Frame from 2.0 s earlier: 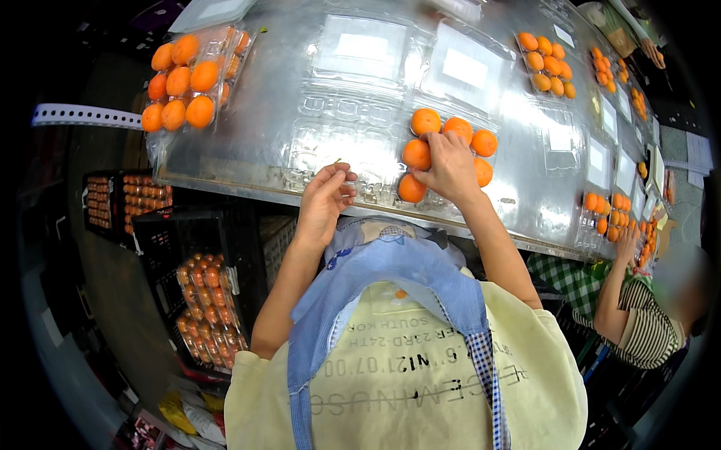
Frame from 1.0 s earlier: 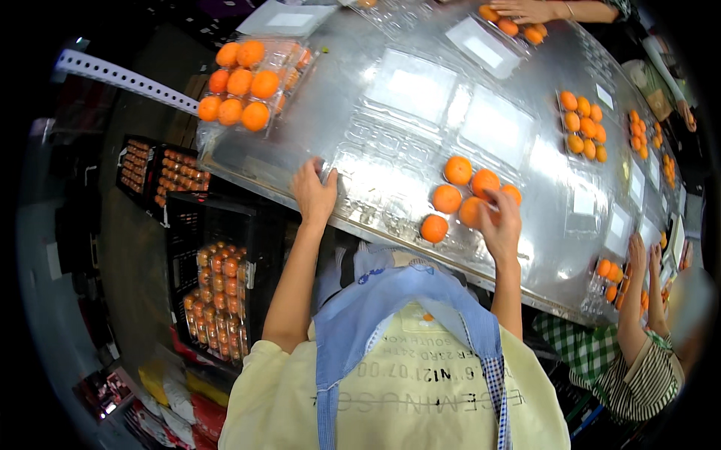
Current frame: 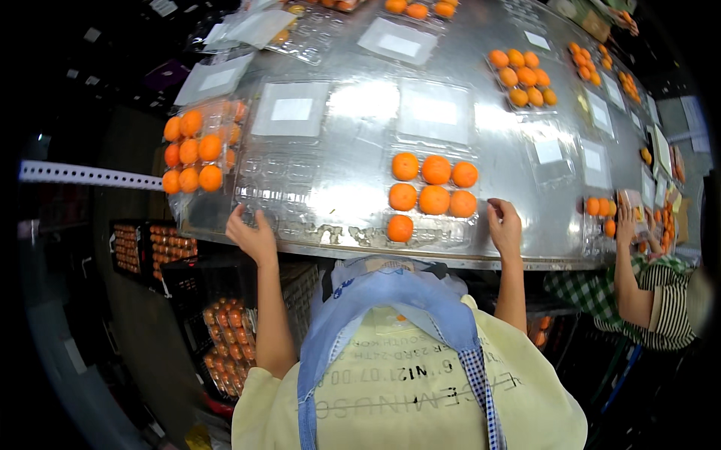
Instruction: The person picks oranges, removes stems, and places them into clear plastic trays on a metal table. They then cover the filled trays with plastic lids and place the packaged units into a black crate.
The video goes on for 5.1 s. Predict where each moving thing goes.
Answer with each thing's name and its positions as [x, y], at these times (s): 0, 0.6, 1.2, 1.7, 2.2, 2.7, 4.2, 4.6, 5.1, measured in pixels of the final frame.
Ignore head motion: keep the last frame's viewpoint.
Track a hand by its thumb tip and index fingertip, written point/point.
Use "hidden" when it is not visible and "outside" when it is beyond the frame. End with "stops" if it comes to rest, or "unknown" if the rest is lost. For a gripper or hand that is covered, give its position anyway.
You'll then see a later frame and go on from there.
clear clamshell tray of oranges with white-padded lid: [434, 155] [434, 155] [433, 155] [440, 159] [425, 160] [402, 158] [413, 161] [427, 160] [369, 140]
left hand: [259, 212]/[242, 207] [327, 199]/[313, 184] [381, 227]/[381, 228] [380, 220]/[377, 220] [350, 210]/[351, 210] [330, 212]/[332, 216] [346, 203]/[346, 203] [353, 215]/[355, 213] [297, 212]/[301, 213]
right hand: [490, 207]/[492, 202] [476, 211]/[476, 207] [477, 183]/[473, 179] [481, 189]/[477, 186] [462, 192]/[458, 188] [548, 272]/[552, 265] [473, 157]/[472, 158] [477, 152]/[480, 152] [435, 120]/[441, 119]

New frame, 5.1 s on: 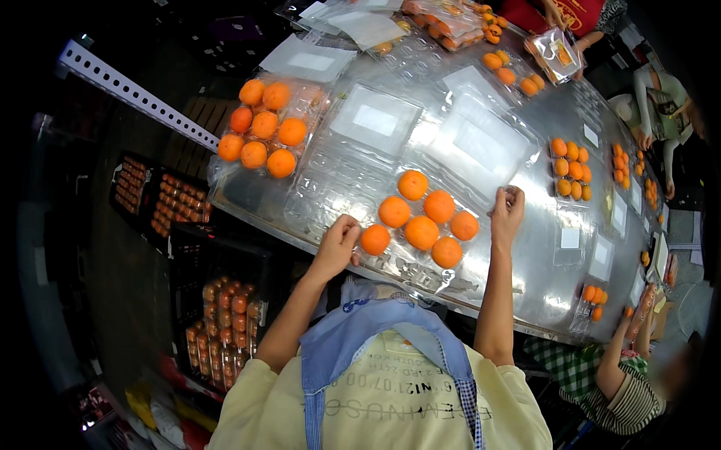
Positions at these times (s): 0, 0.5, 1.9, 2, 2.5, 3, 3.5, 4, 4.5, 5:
clear clamshell tray of oranges with white-padded lid: [448, 189] [371, 161] [356, 159] stops
clear clamshell tray of oranges with transparent labelled lid: [571, 198] [571, 198] [571, 198] [571, 198] [569, 202] [548, 222] [499, 233] [481, 206] [486, 224] [486, 224]
left hand: [356, 228]/[358, 230] [296, 220]/[299, 221] [274, 216]/[273, 207] [264, 218]/[261, 207] [265, 235]/[261, 229] [326, 228]/[324, 221] [395, 212]/[398, 201] [404, 225]/[408, 217] [411, 275]/[413, 265] [409, 273]/[412, 259]
right hand: [501, 190]/[505, 189] [424, 148]/[429, 148] [482, 200]/[476, 199] [514, 210]/[505, 209] [555, 224]/[547, 215] [522, 251]/[518, 250] [530, 262]/[526, 271] [518, 213]/[515, 217] [511, 217]/[512, 219] [511, 215]/[512, 218]

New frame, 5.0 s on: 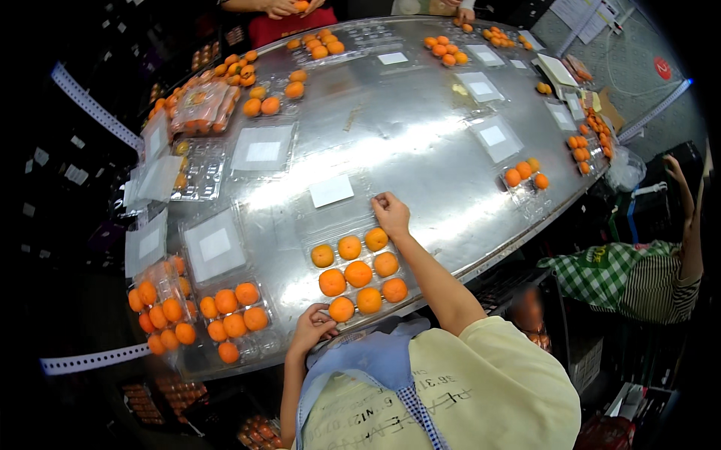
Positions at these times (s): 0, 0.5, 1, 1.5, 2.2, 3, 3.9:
right hand: [373, 201]/[378, 201] [370, 201]/[376, 201] [368, 205]/[373, 206] [399, 241]/[397, 234] [362, 251]/[361, 244] [338, 253]/[335, 236] [319, 263]/[314, 237]

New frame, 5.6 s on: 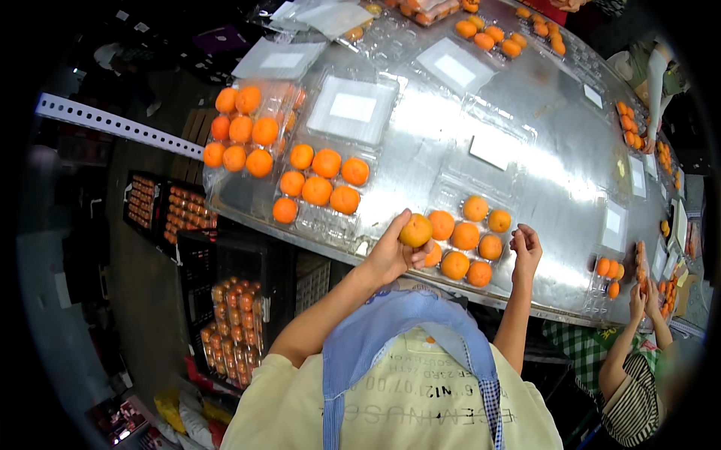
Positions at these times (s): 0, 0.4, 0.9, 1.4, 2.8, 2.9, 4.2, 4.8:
yellow-green orange: [415, 231] [406, 191] [302, 34] hidden [299, 32] [311, 31] [330, 32] [330, 32]
left hand: [405, 210]/[428, 231] [394, 180]/[412, 186] [311, 28]/[299, 29] [305, 37]/[295, 35] [300, 28]/[296, 35] [297, 19]/[293, 28] [406, 245]/[410, 239] [407, 244]/[411, 238]
right hand: [518, 231]/[517, 226] [533, 210]/[535, 208] [533, 215]/[535, 214] [535, 226]/[535, 224] [535, 221]/[537, 222] [535, 221]/[537, 220] [502, 213]/[505, 209] [462, 252]/[474, 235]

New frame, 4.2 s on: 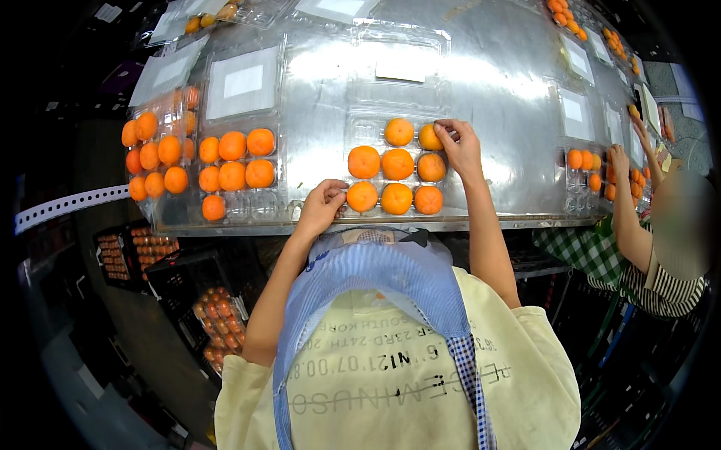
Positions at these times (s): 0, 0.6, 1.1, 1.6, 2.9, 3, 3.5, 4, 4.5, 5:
deep reddish orange: [214, 207] [214, 207] [214, 207] [214, 207] [214, 207] [215, 206] [219, 204] [218, 206] [239, 208] [316, 197]
left hand: [344, 196]/[346, 188] [345, 195]/[347, 187] [347, 192]/[348, 184] [348, 195]/[347, 193] [261, 200]/[246, 194] [231, 206]/[213, 201] [228, 204]/[206, 200] [227, 203]/[205, 197] [225, 208]/[229, 196] [313, 197]/[311, 180]
right hand: [436, 129]/[439, 123] [400, 183]/[405, 161] [368, 172]/[363, 146] [382, 175]/[385, 150] [407, 197]/[403, 179] [406, 193]/[400, 179] [401, 188]/[392, 183] [401, 190]/[394, 185] [394, 190]/[387, 184] [334, 215]/[328, 177]

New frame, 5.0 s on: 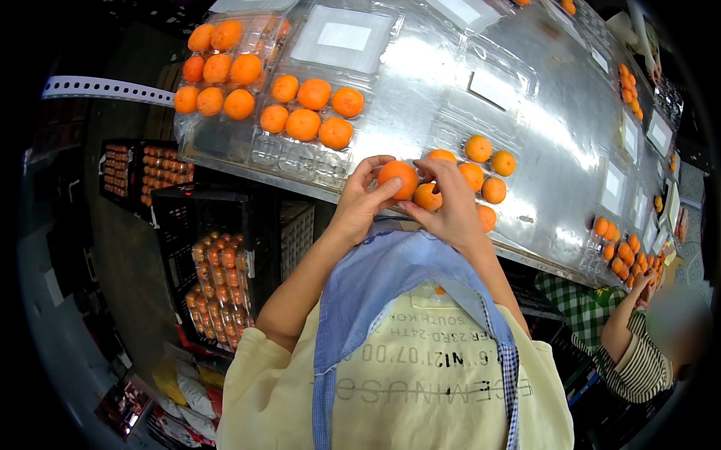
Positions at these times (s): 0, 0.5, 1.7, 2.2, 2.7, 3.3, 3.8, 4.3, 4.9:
deep reddish orange: [397, 180] [446, 152] [450, 135] stops
left hand: [396, 178]/[392, 161] [405, 180]/[403, 169] [400, 188]/[402, 182] [398, 183]/[401, 182] [411, 183]/[411, 182] [406, 183]/[405, 179] [402, 183]/[401, 178] [401, 182]/[401, 177] [399, 145]/[403, 135]
right hand: [408, 203]/[419, 166] [436, 167]/[453, 138] [526, 121]/[533, 118] [560, 122]/[526, 112] [553, 144]/[530, 135] [528, 170]/[520, 167] [521, 172]/[517, 171] stops

